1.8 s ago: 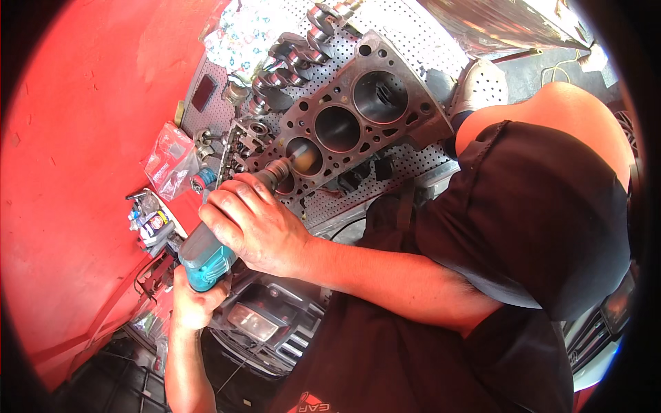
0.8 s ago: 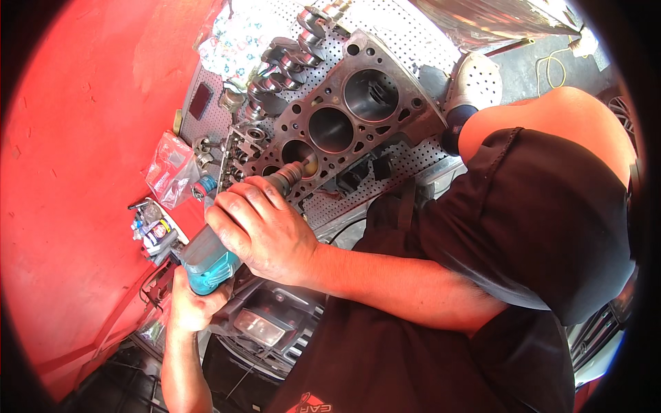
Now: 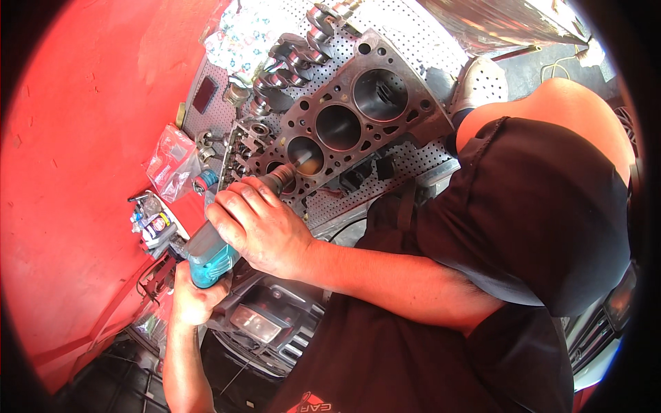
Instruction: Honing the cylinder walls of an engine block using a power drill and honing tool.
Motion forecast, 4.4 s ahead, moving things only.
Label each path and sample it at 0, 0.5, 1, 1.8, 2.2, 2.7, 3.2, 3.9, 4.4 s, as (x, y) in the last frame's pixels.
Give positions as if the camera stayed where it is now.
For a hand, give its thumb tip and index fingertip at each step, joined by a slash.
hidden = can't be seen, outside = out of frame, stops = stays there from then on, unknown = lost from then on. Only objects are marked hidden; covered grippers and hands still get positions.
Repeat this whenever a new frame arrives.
teal and grey power drill with honing attachment: (229, 228) (222, 222) (220, 215) (229, 226) (231, 251) (301, 317) (324, 307) (322, 310) (329, 310)
left hand: (227, 280)/(228, 272) (219, 273)/(221, 264) (217, 269)/(219, 253) (225, 278)/(226, 270) (231, 305)/(227, 293) (335, 350)/(332, 343) (346, 335)/(337, 313) (347, 336)/(334, 315) (351, 335)/(339, 315)
right hand: (232, 234)/(214, 205) (224, 226)/(206, 196) (220, 220)/(205, 187) (231, 228)/(214, 200) (226, 261)/(203, 238) (301, 323)/(279, 325) (329, 289)/(304, 289) (361, 121)/(338, 125) (331, 98)/(325, 112)

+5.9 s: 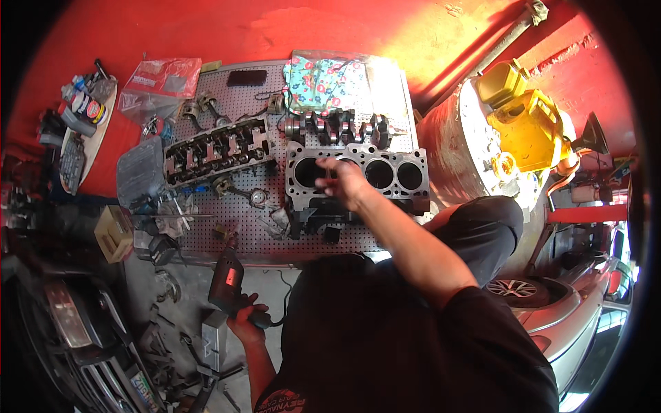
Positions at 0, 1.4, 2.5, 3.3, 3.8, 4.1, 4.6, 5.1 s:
teal and grey power drill with honing attachment: (227, 281) (245, 247) (251, 233) stops
left hand: (251, 307)/(245, 293) (261, 263)/(269, 254) (367, 158)/(362, 160) (361, 146)/(349, 174) (364, 146)/(348, 173) (361, 145)/(352, 171) (303, 145)/(278, 140) (305, 144)/(284, 138)
right hand: (319, 161)/(330, 161) (356, 204)/(361, 183) (432, 117)/(437, 95) (440, 109)/(447, 90) (444, 111)/(453, 92) (433, 114)/(440, 95) (363, 173)/(379, 133) (368, 172)/(362, 132)

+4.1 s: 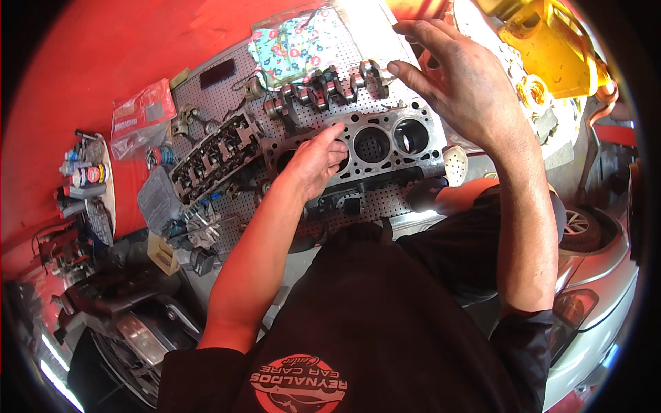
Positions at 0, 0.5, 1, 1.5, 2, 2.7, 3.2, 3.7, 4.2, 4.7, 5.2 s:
left hand: (337, 120)/(345, 146) (281, 135)/(258, 136) (282, 134)/(262, 132) (283, 132)/(265, 132) (283, 133)/(266, 133) (334, 157)/(335, 136) (365, 176)/(350, 144) (367, 172)/(349, 144) (360, 190)/(349, 159) (369, 186)/(342, 171) (378, 181)/(348, 169)
right hand: (398, 67)/(405, 33) (354, 149)/(359, 95) (361, 145)/(338, 101) (385, 146)/(372, 145) (384, 146)/(369, 142) (516, 104)/(508, 78) (518, 127)/(511, 101) (508, 117)/(499, 93) (512, 117)/(501, 91) (509, 129)/(500, 104) (569, 200)/(570, 184)

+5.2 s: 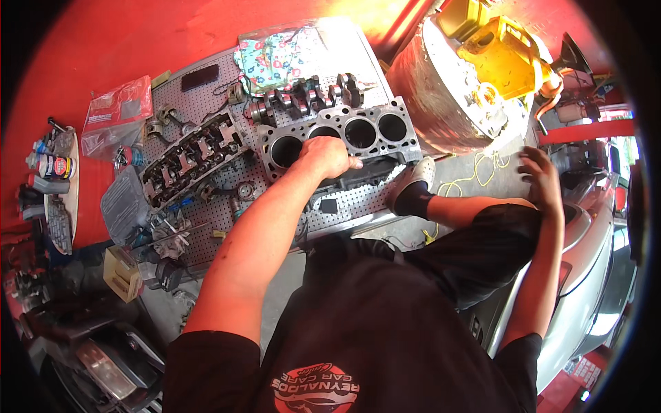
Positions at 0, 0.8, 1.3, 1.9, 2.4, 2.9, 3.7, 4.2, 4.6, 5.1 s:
left hand: (365, 168)/(334, 161) (353, 164)/(338, 155) (306, 359)/(309, 359) (333, 338)/(332, 336) (265, 191)/(251, 190) (264, 142)/(257, 148) (266, 143)/(263, 154) (267, 141)/(267, 152) (268, 146)/(267, 157) (265, 145)/(265, 158)
right hand: (528, 162)/(526, 153) (466, 289)/(469, 283) (435, 213)/(436, 206) (435, 237)/(435, 233) (403, 229)/(408, 208) (329, 162)/(327, 163) (353, 154)/(351, 156) (360, 149)/(357, 156) (306, 118)/(292, 129) (324, 158)/(315, 160)

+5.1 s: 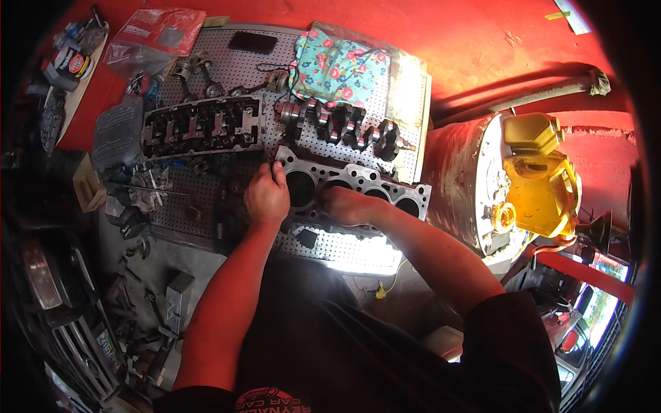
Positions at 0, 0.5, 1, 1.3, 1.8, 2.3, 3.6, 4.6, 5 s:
left hand: (280, 164)/(274, 173) (279, 166)/(275, 173) (281, 161)/(274, 170) (281, 161)/(276, 171) (293, 171)/(286, 157) (357, 210)/(351, 213) (303, 171)/(281, 158) (240, 245)/(244, 245) (231, 242)/(233, 235)
right hand: (329, 207)/(320, 199) (340, 209)/(337, 210) (348, 223)/(343, 221) (383, 274)/(384, 262) (369, 334)/(373, 329) (431, 284)/(429, 279) (400, 219)/(398, 217) (428, 292)/(422, 287) (406, 299)/(406, 291)

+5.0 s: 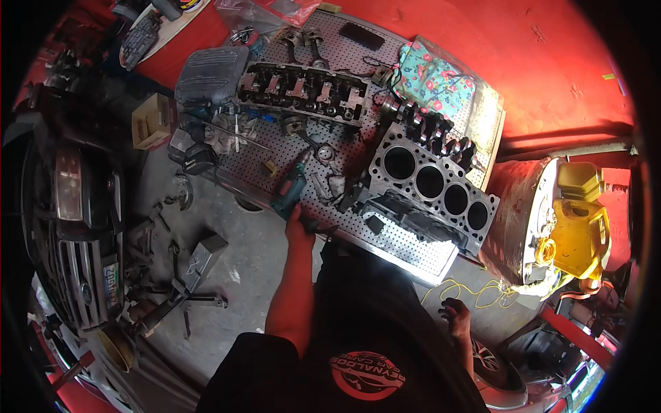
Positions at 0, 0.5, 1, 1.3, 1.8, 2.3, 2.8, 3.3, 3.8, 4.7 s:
teal and grey power drill with honing attachment: (290, 190) (257, 225) (305, 275) (347, 287) (343, 304) (330, 268) (355, 189) (325, 197) (309, 180) (374, 161)
left hand: (298, 206)/(300, 201) (269, 248)/(270, 244) (317, 326)/(322, 319) (356, 341)/(359, 333) (360, 357)/(361, 345) (328, 330)/(310, 310) (361, 272)/(362, 252) (342, 298)/(346, 245) (310, 269)/(323, 204) (403, 224)/(400, 205)
right hand: (449, 305)/(449, 298) (437, 265)/(441, 252) (416, 287)/(456, 214) (472, 302)/(517, 248) (451, 343)/(494, 338) (354, 306)/(349, 311) (402, 210)/(439, 199) (387, 215)/(407, 187) (351, 193)/(363, 161) (437, 179)/(470, 161)

